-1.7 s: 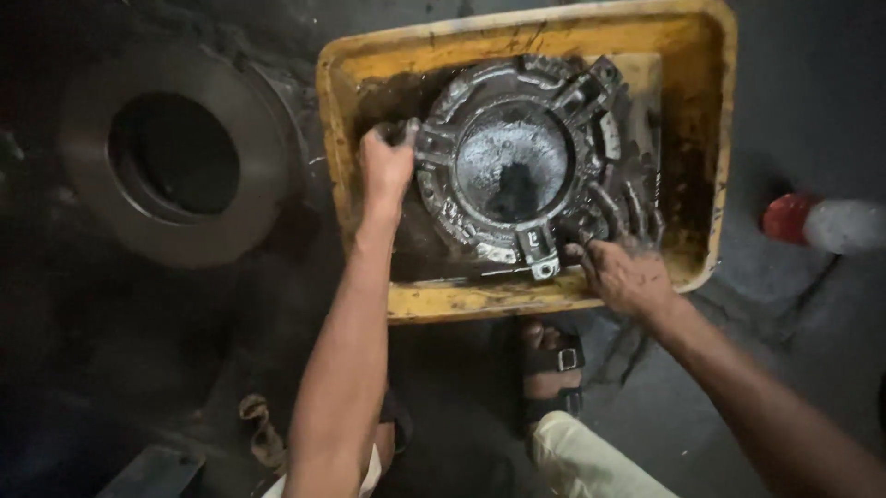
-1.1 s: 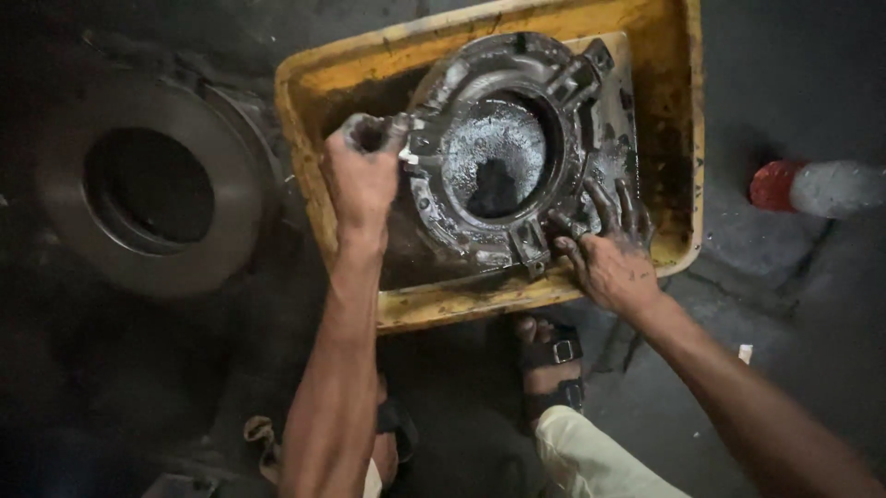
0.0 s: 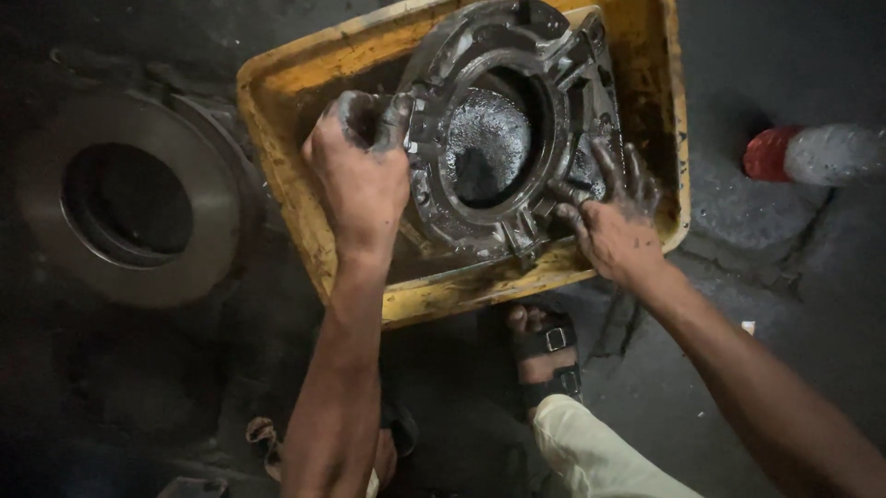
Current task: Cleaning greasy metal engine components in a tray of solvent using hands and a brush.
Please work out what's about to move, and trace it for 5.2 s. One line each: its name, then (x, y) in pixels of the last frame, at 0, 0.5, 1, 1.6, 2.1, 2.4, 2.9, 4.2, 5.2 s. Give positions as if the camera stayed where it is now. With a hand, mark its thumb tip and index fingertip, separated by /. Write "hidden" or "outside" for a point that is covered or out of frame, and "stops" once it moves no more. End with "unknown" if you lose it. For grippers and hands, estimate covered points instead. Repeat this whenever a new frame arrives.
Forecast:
round metal clutch plate with three lugs: (493, 131) (496, 131) (508, 130) (503, 132) (499, 136) (483, 143) (479, 159) (473, 130) (462, 155)
left hand: (398, 110)/(380, 112) (402, 113)/(385, 108) (432, 117)/(401, 106) (425, 113)/(408, 117) (414, 124)/(392, 121) (380, 138)/(374, 140) (363, 158)/(351, 166) (377, 153)/(337, 138) (405, 152)/(326, 131)
right hand: (566, 223)/(586, 238) (551, 237)/(571, 237) (599, 194)/(602, 165) (590, 237)/(564, 200) (593, 235)/(578, 221) (593, 229)/(564, 207) (577, 221)/(539, 209) (499, 264)/(499, 234) (574, 196)/(578, 189)

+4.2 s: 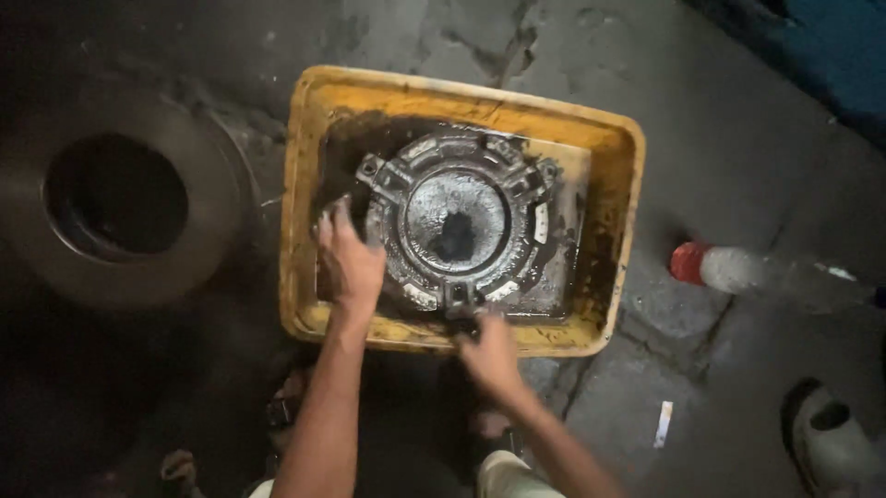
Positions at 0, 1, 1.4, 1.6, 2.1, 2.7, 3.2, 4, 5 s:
round metal clutch plate with three lugs: (457, 219) (446, 236) (454, 243) stops
small black greasy rag: (454, 237) (454, 237) (453, 274) (457, 268) (461, 201) (471, 207) (469, 185) (455, 179) (425, 192)
left hand: (377, 219)/(344, 200) (396, 224)/(333, 193) (403, 233)/(364, 186) (405, 227)/(361, 182) (405, 229)/(359, 186) (402, 232)/(358, 187) (401, 220)/(358, 179) (396, 212)/(357, 174) (389, 208)/(362, 178)
right hand: (462, 338)/(465, 311) (533, 288)/(536, 282) (469, 293)/(458, 255) (464, 281)/(453, 265) (448, 210)/(462, 182) (470, 213)/(471, 191) (462, 209)/(465, 184) (461, 210)/(458, 183) (412, 228)/(406, 211)

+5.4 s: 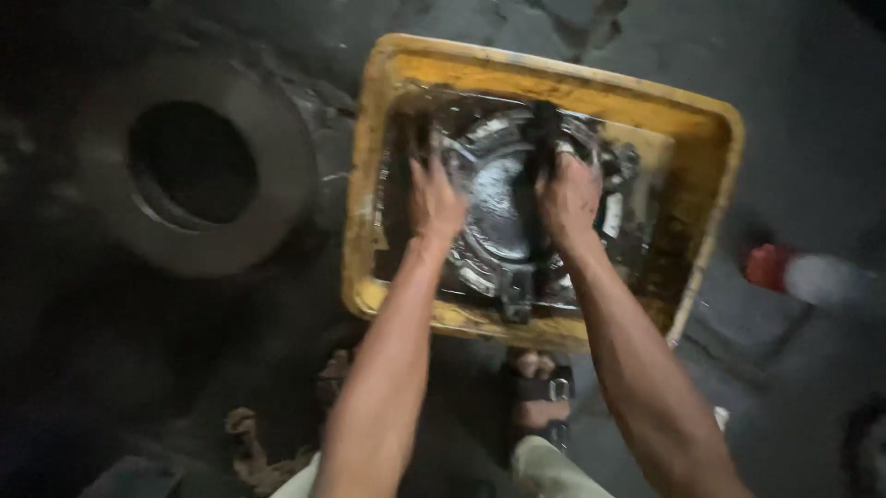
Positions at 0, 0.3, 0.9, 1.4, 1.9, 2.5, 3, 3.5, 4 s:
small black greasy rag: (547, 131) (525, 140) (535, 129) (508, 137) (554, 129) (461, 157) (454, 173) (553, 212) (551, 212)
left hand: (461, 158)/(439, 125) (462, 159)/(440, 124) (460, 159)/(437, 122) (466, 161)/(442, 124) (461, 160)/(438, 126) (437, 171)/(414, 140) (438, 176)/(408, 138) (428, 180)/(401, 146) (427, 183)/(398, 149)
right hand: (538, 170)/(539, 161) (516, 179)/(522, 144) (529, 138)/(534, 143) (503, 146)/(495, 120) (551, 137)/(539, 129) (471, 192)/(463, 166) (464, 192)/(476, 188) (579, 166)/(552, 185) (581, 158)/(559, 194)

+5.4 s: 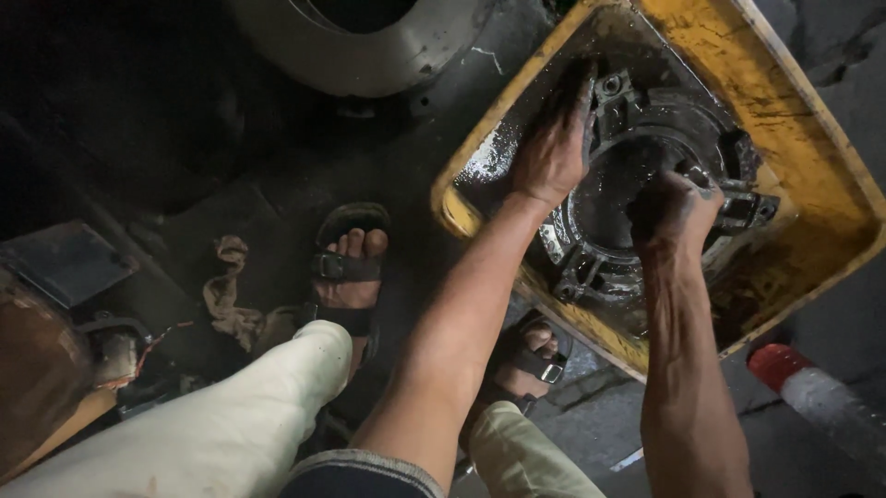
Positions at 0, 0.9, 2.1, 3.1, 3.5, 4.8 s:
round metal clutch plate with three lugs: (642, 191) (678, 193) (656, 189) (657, 192) (673, 189) (655, 182)
small black greasy rag: (653, 205) (641, 146) (573, 209) (595, 233) (618, 234) (681, 263)
left hand: (574, 127)/(585, 71) (599, 138)/(606, 113) (578, 138)/(585, 116) (580, 145)/(587, 125) (582, 146)/(589, 129) (625, 118)/(615, 60)
right hand: (692, 171)/(677, 184) (622, 163)/(638, 121) (574, 220)/(574, 211) (594, 260)/(590, 239) (604, 254)/(584, 236) (665, 264)/(674, 256)

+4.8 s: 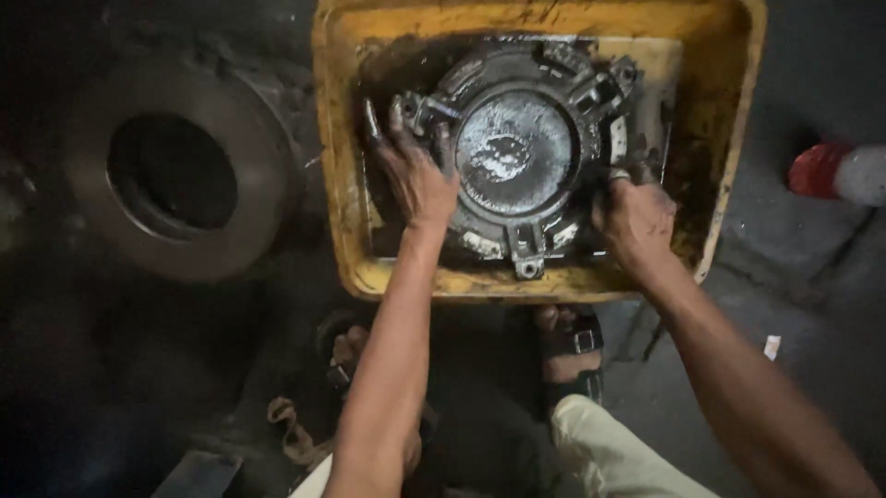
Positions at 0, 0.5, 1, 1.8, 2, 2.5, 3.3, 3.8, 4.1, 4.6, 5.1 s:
small black greasy rag: (609, 183) (604, 180) (574, 210) (537, 233) (530, 225) (548, 208) (577, 146) (578, 179) (587, 184) (584, 117) (588, 109)
left hand: (446, 129)/(395, 103) (449, 135)/(405, 97) (457, 133)/(412, 84) (461, 130)/(413, 83) (461, 135)/(413, 89) stops
right hand: (595, 196)/(600, 180) (586, 192)/(585, 177) (573, 248)/(565, 212) (542, 257)/(532, 235) (537, 247)/(541, 241) (562, 224)/(566, 202) (579, 171)/(596, 177) (592, 197)/(598, 202) (600, 197)/(604, 176) (569, 138)/(589, 140) (589, 126)/(585, 107)

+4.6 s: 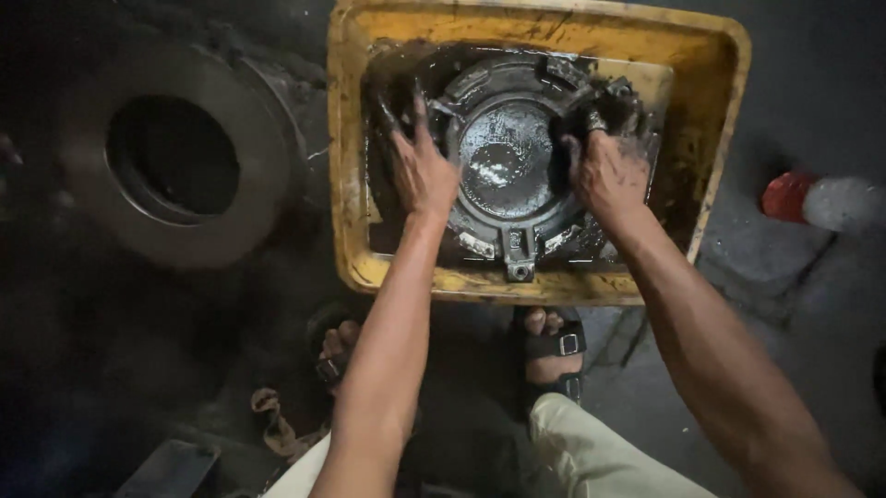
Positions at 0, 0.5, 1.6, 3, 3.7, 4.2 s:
small black greasy rag: (584, 127) (588, 120) (582, 124) (580, 80) (557, 120) (608, 131)
right hand: (569, 146)/(587, 150) (588, 136)/(585, 117) (603, 122)/(613, 114) (594, 101)/(599, 102) (566, 137)/(571, 128) (631, 132)/(646, 121)

